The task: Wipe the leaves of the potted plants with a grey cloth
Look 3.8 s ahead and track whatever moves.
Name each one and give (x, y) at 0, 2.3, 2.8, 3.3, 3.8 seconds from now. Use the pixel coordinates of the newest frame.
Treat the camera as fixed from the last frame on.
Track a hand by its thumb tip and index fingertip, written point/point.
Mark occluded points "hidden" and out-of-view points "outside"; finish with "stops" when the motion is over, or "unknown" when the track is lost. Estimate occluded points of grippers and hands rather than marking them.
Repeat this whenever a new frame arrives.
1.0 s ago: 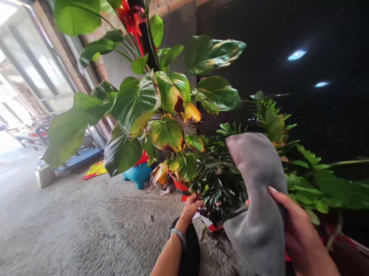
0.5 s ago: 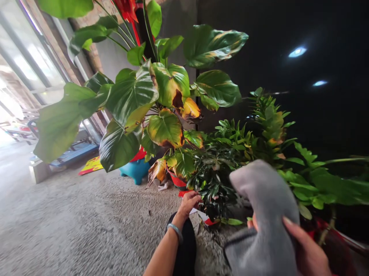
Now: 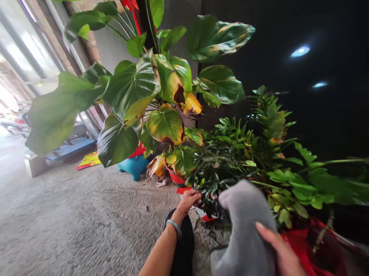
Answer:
grey cloth: (247, 232) (194, 206) (195, 219) (200, 224) (204, 225)
right hand: (253, 224)/(248, 223) (198, 209)/(198, 200) (198, 219)/(197, 208) (200, 221)/(198, 213) (200, 214)/(199, 208)

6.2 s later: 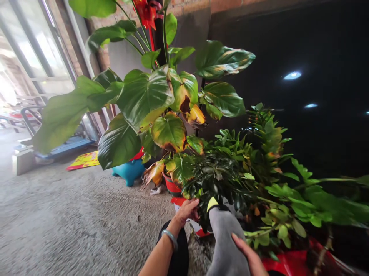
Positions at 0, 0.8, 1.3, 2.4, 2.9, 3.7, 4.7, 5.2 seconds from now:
grey cloth: (227, 244) (267, 230) (247, 246) (225, 241) (217, 241) (205, 241) (200, 213) (222, 234)
left hand: (202, 199)/(201, 205) (202, 201)/(198, 209) (201, 202)/(198, 210) (199, 203)/(196, 209) (198, 202)/(195, 208) (203, 252)/(202, 231) (205, 214)/(196, 197) (217, 239)/(217, 216)
right hand: (232, 234)/(232, 235) (272, 215)/(263, 215) (260, 228)/(256, 228) (233, 223)/(229, 224) unknown

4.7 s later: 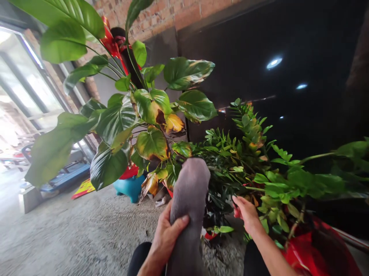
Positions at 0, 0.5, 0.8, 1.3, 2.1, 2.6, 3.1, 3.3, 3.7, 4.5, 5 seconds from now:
grey cloth: (189, 215) (210, 230) (202, 220) (201, 219) (199, 213) (195, 212) (205, 214) (202, 198) (198, 191) (200, 244) (199, 234)
left hand: (190, 214)/(186, 200) (204, 236)/(206, 215) (208, 206)/(204, 194) (207, 203)/(205, 187) (208, 203)/(206, 185) (200, 202)/(199, 185) (208, 213)/(210, 194) (208, 200)/(207, 186) (197, 194)/(197, 178) (209, 234)/(211, 222) (211, 219)/(208, 216)

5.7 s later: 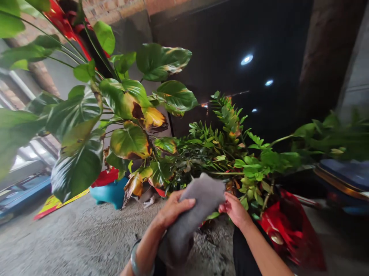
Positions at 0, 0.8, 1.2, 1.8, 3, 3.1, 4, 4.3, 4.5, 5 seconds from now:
grey cloth: (192, 215) (177, 199) (164, 201) (162, 193) (170, 197) (180, 231) (178, 184) (192, 229) (187, 181) (193, 203)
left hand: (195, 204)/(195, 205) (177, 187)/(178, 191) (162, 186)/(165, 190) (159, 181)/(160, 186) (169, 183)/(169, 186) (181, 210)/(183, 213) (175, 180)/(176, 181) (199, 215)/(198, 215) (184, 176)/(186, 176) (192, 199)/(193, 198)

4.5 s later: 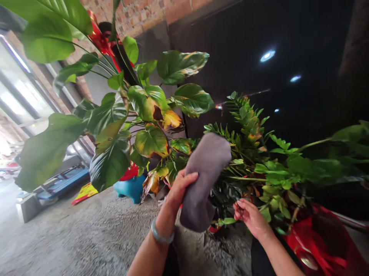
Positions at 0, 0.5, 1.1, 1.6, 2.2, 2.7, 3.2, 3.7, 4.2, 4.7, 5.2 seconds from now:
grey cloth: (204, 182) (209, 204) (200, 196) (190, 218) (189, 222) (196, 241) (207, 240) (202, 229) (207, 195) (210, 177) (205, 180)
left hand: (201, 176)/(202, 176) (209, 200)/(209, 199) (197, 190)/(197, 190) (189, 201)/(190, 205) (189, 207)/(187, 210) (195, 222)/(194, 228) (207, 225)/(206, 229) (204, 208)/(204, 212) (210, 191)/(206, 191) (210, 176)/(210, 177) (200, 174)/(202, 175)

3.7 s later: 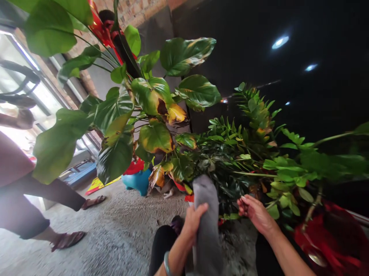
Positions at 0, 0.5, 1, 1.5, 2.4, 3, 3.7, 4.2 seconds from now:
grey cloth: (208, 222) (213, 190) (216, 172) (210, 175) (204, 225) (194, 227) (189, 197) (199, 221)
left hand: (210, 203)/(209, 206) (216, 186)/(211, 186) (216, 171)/(216, 172) (206, 168)/(207, 170) (209, 210)/(208, 214) (195, 212)/(195, 212) (185, 185)/(185, 184) (202, 209)/(205, 205)

